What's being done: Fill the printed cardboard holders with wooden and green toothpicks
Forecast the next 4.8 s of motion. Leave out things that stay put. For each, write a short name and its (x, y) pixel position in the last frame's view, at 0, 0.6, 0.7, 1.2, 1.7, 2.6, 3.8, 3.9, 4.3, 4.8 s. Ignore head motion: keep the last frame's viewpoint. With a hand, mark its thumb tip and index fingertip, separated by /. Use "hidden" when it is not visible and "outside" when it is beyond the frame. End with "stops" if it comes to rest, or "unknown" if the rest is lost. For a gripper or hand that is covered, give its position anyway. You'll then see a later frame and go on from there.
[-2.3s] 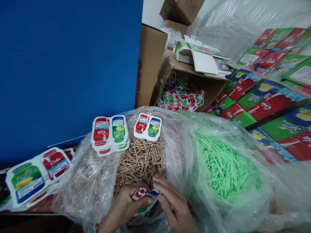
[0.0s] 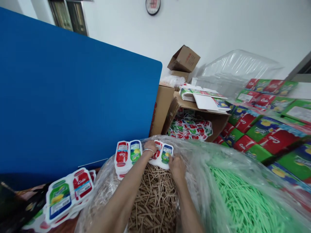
red and green printed holder: (161, 152) (161, 152) (174, 153) (142, 226) (129, 216) outside outside outside outside outside
left hand: (159, 143)/(157, 140) (162, 141)/(160, 145) (162, 151)/(159, 160) (140, 212)/(137, 227) (128, 209)/(127, 216) outside outside outside outside outside
right hand: (171, 156)/(173, 156) (173, 154)/(180, 148) (175, 160)/(179, 152) outside outside outside outside outside outside (146, 218)/(144, 229)

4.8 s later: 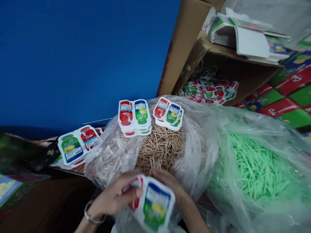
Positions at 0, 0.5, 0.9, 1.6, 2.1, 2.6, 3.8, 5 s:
red and green printed holder: (147, 199) (163, 218) (162, 215) (151, 203) (140, 166) (132, 164) (137, 162) (153, 169)
bunch of wooden toothpicks: (156, 168) (159, 174) (158, 175) (161, 177) (178, 174) (170, 166) (172, 168) (178, 176)
left hand: (146, 189)/(146, 195) (150, 214)/(157, 215) (150, 211)/(159, 211) (145, 197)/(153, 196) (136, 162)/(138, 164) (127, 159)/(126, 157) (136, 161)/(134, 161) (153, 160)/(152, 167)
right hand: (152, 168)/(150, 175) (156, 172)/(150, 173) (154, 176)/(149, 177) (157, 178)/(151, 183) (174, 172)/(167, 177) (166, 165)/(158, 164) (168, 168)/(161, 166) (173, 176)/(167, 172)

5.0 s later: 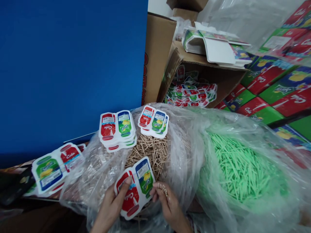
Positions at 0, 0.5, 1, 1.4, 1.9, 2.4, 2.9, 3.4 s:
red and green printed holder: (136, 187) (135, 185) (134, 186) (134, 186) (134, 196) (141, 209) stops
bunch of wooden toothpicks: (163, 190) (163, 189) (163, 188) (163, 188) (167, 185) (155, 175) (150, 174) (154, 175)
left hand: (134, 177)/(136, 184) (132, 179)/(135, 182) (133, 183)/(136, 183) (131, 181)/(133, 184) (130, 185)/(129, 192) (147, 194)/(145, 196) (147, 198)/(144, 202) (142, 191)/(144, 197)
right hand: (159, 190)/(153, 187) (159, 189)/(152, 185) (158, 188)/(152, 185) (159, 188)/(152, 185) (163, 184)/(156, 180) (150, 167)/(146, 169) (146, 167)/(143, 172) (147, 179)/(142, 177)

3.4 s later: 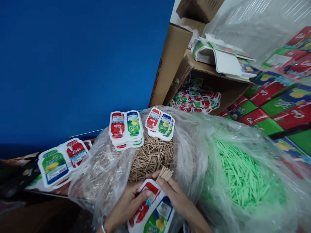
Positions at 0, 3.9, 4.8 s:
red and green printed holder: (152, 208) hidden (177, 208)
bunch of green toothpicks: hidden (235, 186) (191, 175)
right hand: (158, 178)/(152, 176) (246, 172)/(236, 169) (188, 180)/(176, 179)

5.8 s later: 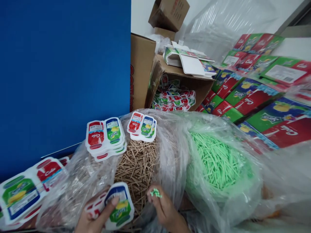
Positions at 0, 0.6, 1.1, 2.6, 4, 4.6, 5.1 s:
red and green printed holder: (110, 206) (121, 200) (124, 201) (144, 194) (146, 192) (146, 193) (141, 191)
bunch of green toothpicks: (155, 193) (158, 191) (160, 186) (154, 172) (152, 172) (154, 170) (154, 173)
left hand: (120, 198)/(119, 199) (130, 187)/(129, 192) (132, 186)/(132, 193) (142, 194)/(144, 196) (144, 194)/(148, 191) (144, 194)/(147, 193) (143, 189)/(140, 192)
right hand: (153, 194)/(147, 197) (155, 192)/(147, 195) (155, 187)/(150, 194) (152, 169)/(149, 173) (149, 174)/(144, 174) (150, 167)/(145, 173) (148, 176)/(142, 176)

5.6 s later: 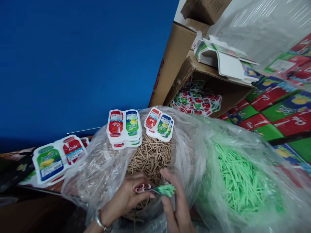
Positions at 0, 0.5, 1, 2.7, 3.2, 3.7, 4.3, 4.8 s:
red and green printed holder: (149, 190) (146, 191) (140, 176) (123, 123) stops
red and green printed holder: (158, 122) (158, 122) (158, 122) (160, 125) (160, 125) (160, 125) (163, 114) (143, 189)
left hand: (155, 194)/(154, 191) (152, 197)/(147, 196) (131, 176)/(134, 174) (155, 115)/(152, 111) (154, 114)/(151, 110) (157, 115)/(155, 112) (163, 106)/(162, 106) (141, 184)/(136, 181)
right hand: (164, 196)/(169, 173) (158, 196)/(153, 187) (146, 179)/(144, 174) (158, 204)/(152, 195) (167, 205)/(161, 197) (160, 210)/(152, 201) (174, 199)/(167, 189) (161, 181)/(158, 175)

